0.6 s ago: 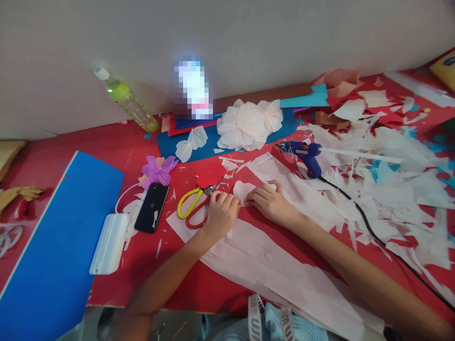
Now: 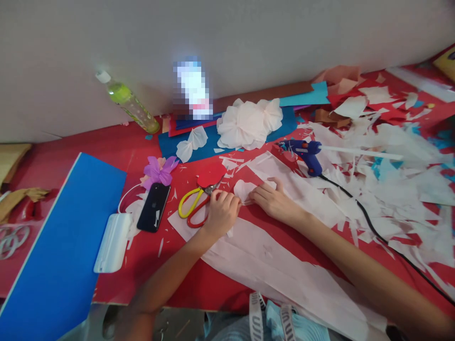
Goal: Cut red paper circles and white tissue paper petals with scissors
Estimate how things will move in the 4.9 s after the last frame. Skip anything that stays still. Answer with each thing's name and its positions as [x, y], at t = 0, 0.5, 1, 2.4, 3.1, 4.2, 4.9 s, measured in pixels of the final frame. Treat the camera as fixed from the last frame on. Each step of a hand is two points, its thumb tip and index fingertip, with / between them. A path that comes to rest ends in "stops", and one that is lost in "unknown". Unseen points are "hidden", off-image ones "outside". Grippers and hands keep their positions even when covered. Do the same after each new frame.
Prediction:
white tissue paper petal: [245, 191] [245, 191] [246, 192] [249, 194] [250, 195] [253, 198] [252, 202]
right hand: [256, 197]/[253, 199] [260, 197]/[257, 197] [262, 196]/[258, 196] [251, 208]/[251, 205] [255, 204]/[253, 205] [268, 205]/[264, 208] [252, 202]/[252, 202]

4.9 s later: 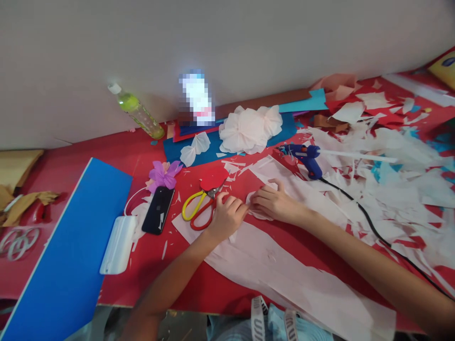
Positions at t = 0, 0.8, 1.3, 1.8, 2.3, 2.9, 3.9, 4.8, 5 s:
right hand: [255, 205]/[254, 205] [254, 206]/[255, 206] [252, 208]/[254, 207] [253, 206]/[255, 207] [264, 205]/[263, 205] [271, 200]/[263, 202] [261, 194]/[260, 198] [247, 208]/[251, 208] [248, 202]/[249, 204]

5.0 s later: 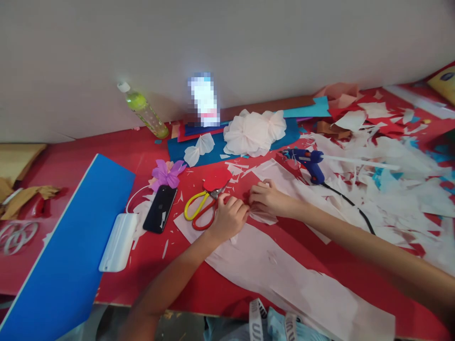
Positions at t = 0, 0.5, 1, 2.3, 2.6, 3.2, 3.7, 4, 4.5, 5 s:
white tissue paper petal: [262, 214] [258, 208] [260, 208] [265, 205] stops
right hand: [251, 203]/[252, 205] [258, 216]/[254, 204] [257, 220]/[254, 197] [289, 196]/[277, 191] [277, 191]/[256, 198] [280, 191]/[254, 196] [282, 191]/[254, 198] [283, 191]/[255, 199] [283, 190]/[256, 195] [284, 189]/[256, 193]

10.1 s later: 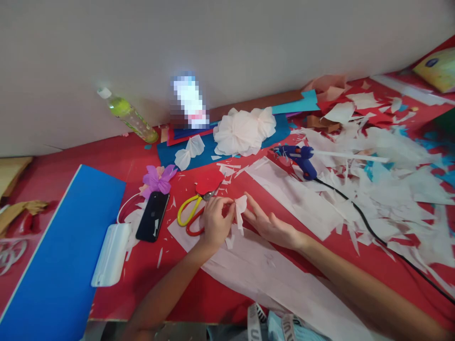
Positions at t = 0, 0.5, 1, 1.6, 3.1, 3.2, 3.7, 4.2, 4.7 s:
white tissue paper petal: [240, 210] [243, 211] [246, 209] [244, 210] [246, 213] [246, 213] [244, 213] [252, 203] [256, 202]
white tissue paper petal: [183, 159] [183, 159] [183, 159] [183, 159] [183, 159] [183, 159] [182, 158] [206, 182] [235, 202]
left hand: [233, 203]/[233, 206] [231, 204]/[232, 208] [231, 209]/[231, 214] [232, 209]/[232, 215] [189, 172]/[190, 170] [183, 166]/[183, 161] [183, 157]/[182, 155] [204, 183]/[206, 184] [234, 203]/[234, 204]

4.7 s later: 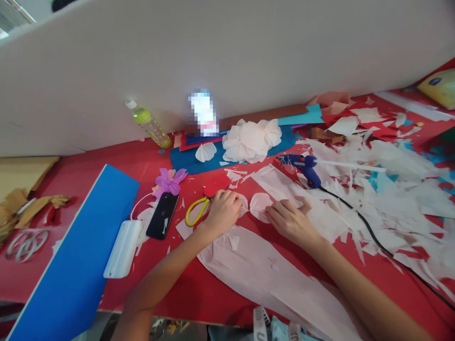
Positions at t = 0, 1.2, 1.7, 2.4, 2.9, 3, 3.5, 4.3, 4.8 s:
left hand: [240, 206]/[240, 207] [243, 211]/[237, 206] [239, 214]/[251, 209] [237, 215]/[253, 209] [231, 206]/[250, 212] [232, 204]/[249, 211] [235, 213]/[252, 211] [240, 218]/[250, 211] [239, 220]/[250, 210]
right hand: [274, 210]/[271, 214] [272, 211]/[270, 216] [270, 211]/[270, 216] [265, 213]/[267, 217] [260, 217]/[259, 206] [260, 217]/[261, 205] [261, 220]/[263, 200] [264, 217]/[256, 204] [263, 218]/[256, 204]

